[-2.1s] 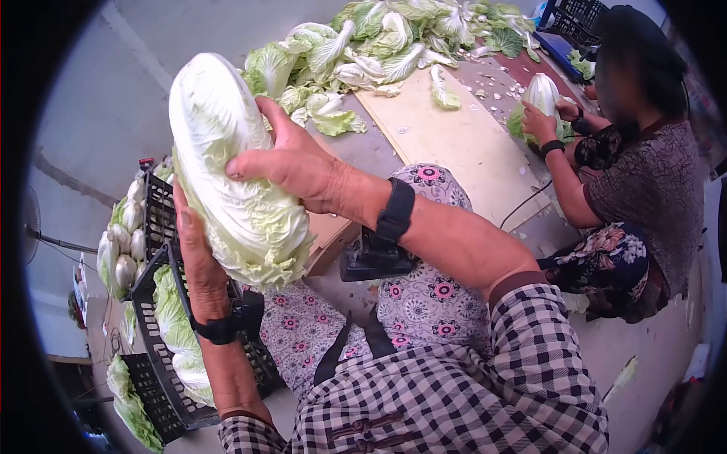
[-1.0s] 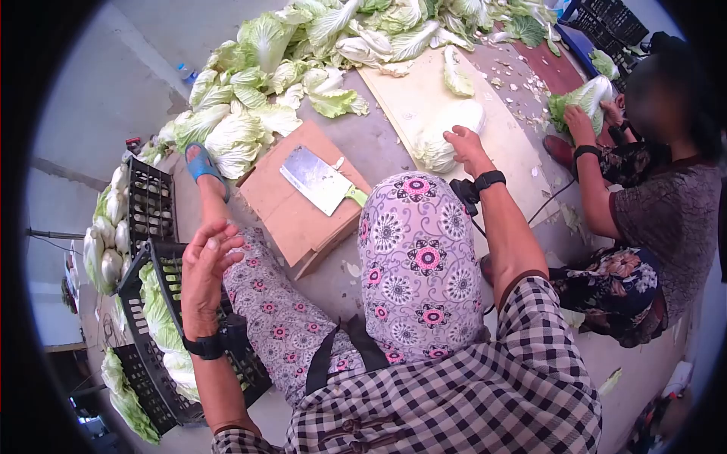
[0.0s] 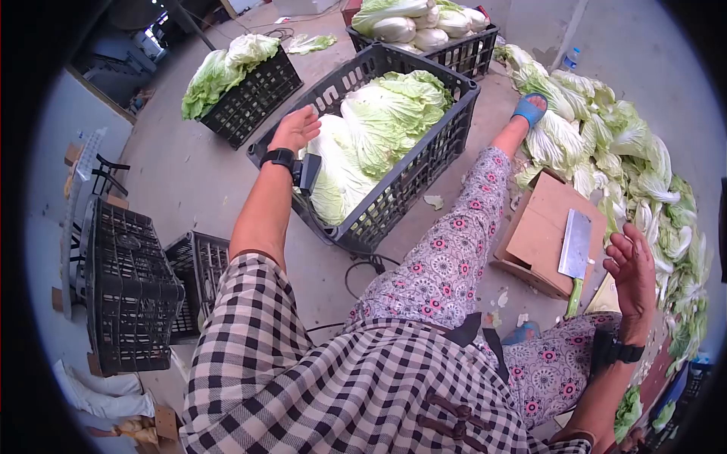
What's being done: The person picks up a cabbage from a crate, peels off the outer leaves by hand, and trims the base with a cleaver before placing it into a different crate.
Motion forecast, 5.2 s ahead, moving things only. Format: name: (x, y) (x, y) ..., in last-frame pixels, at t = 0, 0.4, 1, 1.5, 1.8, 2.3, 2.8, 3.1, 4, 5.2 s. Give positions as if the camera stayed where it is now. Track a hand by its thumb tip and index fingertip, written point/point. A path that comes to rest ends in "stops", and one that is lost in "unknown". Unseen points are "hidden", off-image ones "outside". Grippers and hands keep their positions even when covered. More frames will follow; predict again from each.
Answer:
green-tipped napa cabbage: (389, 120) (389, 120) (397, 108) (402, 109) (478, 35) (617, 240) (608, 257) (605, 197) (560, 251) (556, 271)
cleaver with green handle: (575, 254) (575, 254) (575, 254) (575, 254) (575, 254) (575, 254) (575, 254) (575, 254) (581, 276) (595, 266)
left hand: (311, 104)/(312, 111) (350, 88)/(346, 95) (343, 79)/(343, 89) (373, 75)/(373, 77) (449, 29)/outside (638, 258)/(656, 202) (622, 264)/(625, 218) (586, 180)/(582, 139) (575, 262)/(584, 234) (582, 265)/(574, 256)
right hand: (637, 240)/(626, 226) (622, 254)/(614, 244) (609, 254)/(603, 245) (606, 258)/(600, 248) (611, 262)/(605, 252) (621, 279)/(655, 233) (633, 293)/(646, 257) (671, 320)/(669, 300) (578, 311)/(581, 304) (584, 319)/(599, 304)

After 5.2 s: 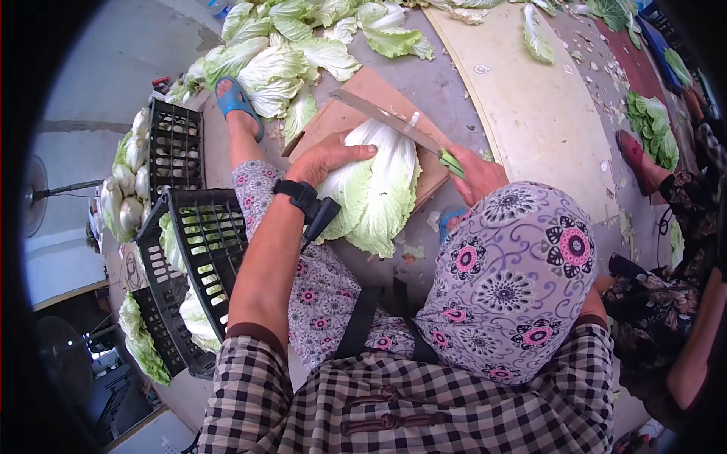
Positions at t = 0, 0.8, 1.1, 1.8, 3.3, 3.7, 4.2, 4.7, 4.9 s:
green-tipped napa cabbage: (373, 184) (375, 184) (375, 186) (382, 184) (391, 188) (326, 204) (269, 211) (257, 207) (254, 199)
cleaver with green handle: (395, 125) (414, 128) (389, 122) (393, 93) (387, 89) (416, 80) (438, 110) (453, 103) (455, 75)
left hand: (378, 150)/(375, 141) (378, 151)/(375, 140) (376, 151)/(374, 142) (381, 150)/(376, 143) (384, 157)/(376, 143) (334, 224)/(292, 156) (279, 216)/(225, 175) (262, 208)/(219, 174) (247, 195)/(220, 168)
right hand: (458, 178)/(451, 147) (455, 165)/(444, 129) (457, 171)/(442, 136) (434, 137)/(430, 116) (421, 130)/(421, 119) (462, 141)/(461, 124) (482, 147)/(485, 128) (506, 143)/(505, 124) (496, 130)/(498, 111)

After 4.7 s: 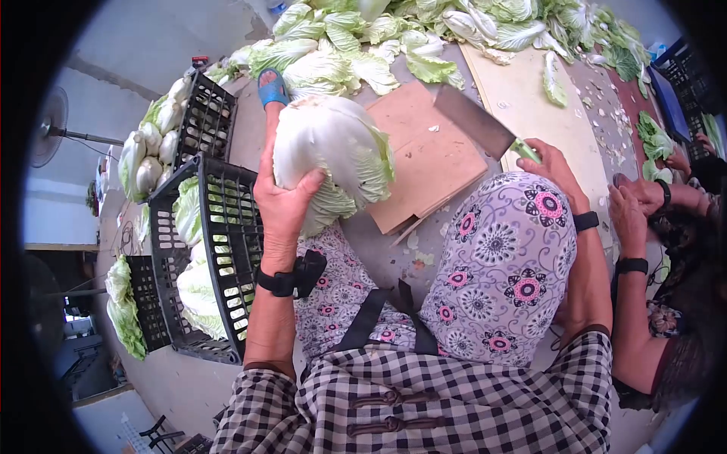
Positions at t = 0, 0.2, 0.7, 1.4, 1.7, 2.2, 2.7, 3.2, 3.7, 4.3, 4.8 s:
green-tipped napa cabbage: (332, 159) (328, 154) (325, 114) (504, 120) (562, 153) (568, 151) hidden hidden hidden hidden hidden
large leafy napa cabbage: (204, 278) (204, 278) (204, 278) (204, 278) (204, 278) (204, 278) (204, 278) (204, 278) (202, 287) (175, 304) (129, 301)
cleaver with green handle: (482, 126) (487, 102) (414, 146) stops
left hand: (323, 169)/(284, 134) (312, 155)/(283, 131) (330, 148)/(289, 95) (410, 153)/(400, 101) (370, 164)/(366, 141) (253, 186)/(251, 159) (171, 293)/(170, 280) (178, 294)/(183, 300) (182, 296)/(192, 295) (167, 296)/(167, 294) (136, 278)/(115, 275)
right hand: (522, 163)/(522, 148) (517, 150)/(518, 137) (482, 129)/(486, 103) (547, 122)/(526, 114) (584, 162)/(571, 162) (543, 132)/(536, 135) (508, 86)/(481, 68) (142, 247)/(155, 226) (237, 164)/(245, 161) (245, 167)/(250, 165) (263, 176)/(269, 171)

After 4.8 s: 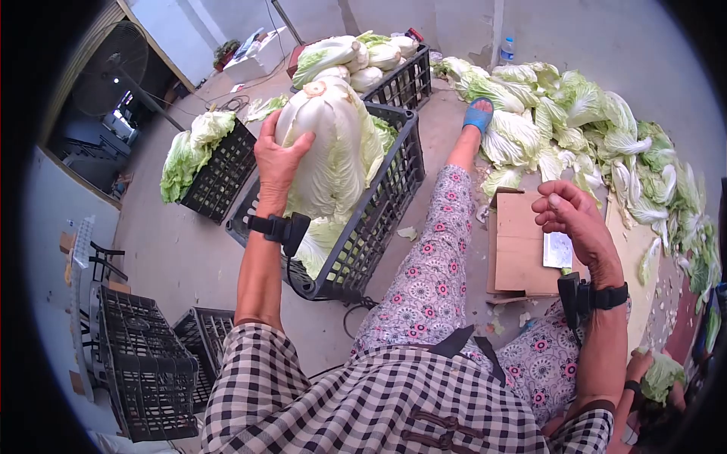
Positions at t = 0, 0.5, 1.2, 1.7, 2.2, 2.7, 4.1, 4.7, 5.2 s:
large leafy napa cabbage: (327, 145) (410, 122) (562, 151) (644, 201) (591, 199) (599, 196) (568, 235) (573, 250) (585, 240)
left hand: (310, 138)/(283, 112) (383, 136)/(369, 88) (577, 165)/(542, 57) (693, 222)/(686, 121) (617, 156)/(573, 91) (575, 158)/(569, 133) (577, 204)/(581, 193) (585, 234)/(584, 225) (561, 249)/(580, 211)
right hand: (552, 195)/(543, 193) (479, 179)/(497, 114) (601, 230)/(635, 144) (656, 293)/(704, 207) (658, 225)/(634, 176) (628, 258)/(617, 165) (660, 237)/(643, 189) (652, 227)/(637, 200) (669, 270)/(660, 201)

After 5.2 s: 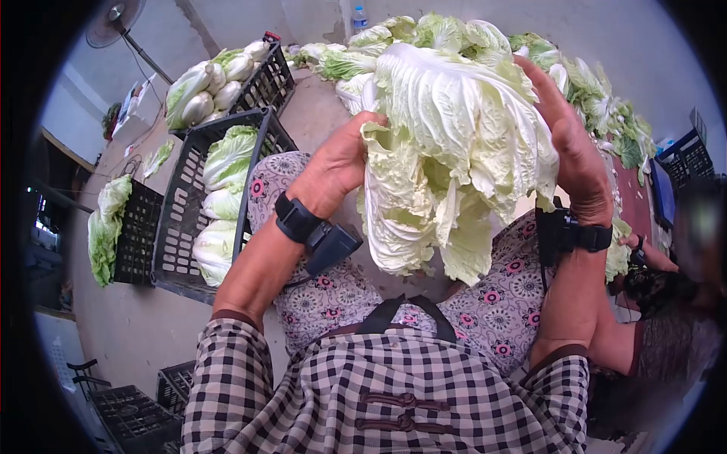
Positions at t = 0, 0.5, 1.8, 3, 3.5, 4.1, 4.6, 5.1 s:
large leafy napa cabbage: (452, 150) (424, 160) (450, 196) (442, 189) (436, 184) (433, 184) (438, 182) (447, 173)
left hand: (398, 163)/(409, 118) (376, 115)/(385, 112) (409, 164)/(415, 169) (402, 188)/(414, 158) (424, 148)/(427, 137) (428, 141)/(431, 125) (420, 159)/(423, 135) (447, 204)/(452, 195)
right hand: (545, 123)/(517, 72) (472, 167)/(484, 89) (520, 127)/(515, 125) (504, 126)/(508, 127) (478, 143)/(498, 105) (493, 139)/(484, 103) (503, 129)/(496, 108) (510, 121)/(505, 103)

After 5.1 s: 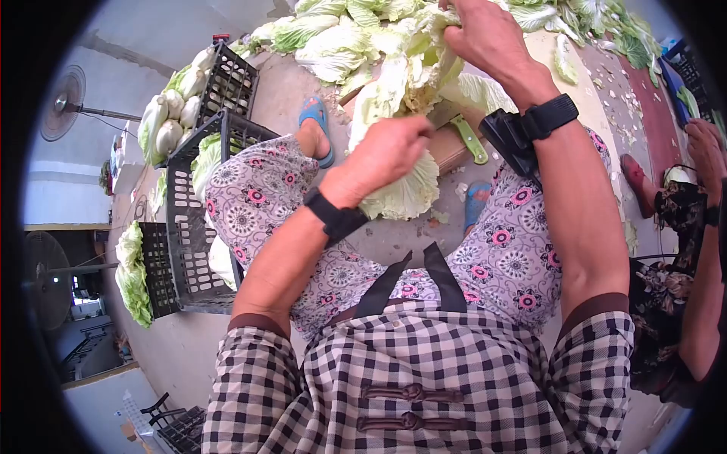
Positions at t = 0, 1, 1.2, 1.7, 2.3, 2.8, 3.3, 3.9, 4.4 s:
large leafy napa cabbage: (407, 108) (382, 90) (382, 92) (384, 94) (391, 97) (385, 95) (386, 98) (393, 126) (420, 129)
left hand: (422, 144)/(426, 131) (374, 94)/(376, 71) (370, 93)/(375, 67) (395, 93)/(406, 69) (371, 89)/(378, 73) (373, 104)/(365, 75) (372, 106)/(363, 80) (297, 75)/(302, 73) (385, 112)/(395, 131)
right hand: (462, 23)/(450, 5) (461, 37)/(452, 15) (463, 39)/(454, 17) (418, 70)/(399, 27) (445, 45)/(431, 31) (443, 50)/(432, 33) (446, 50)/(434, 33) (460, 53)/(451, 34) (448, 55)/(439, 38)

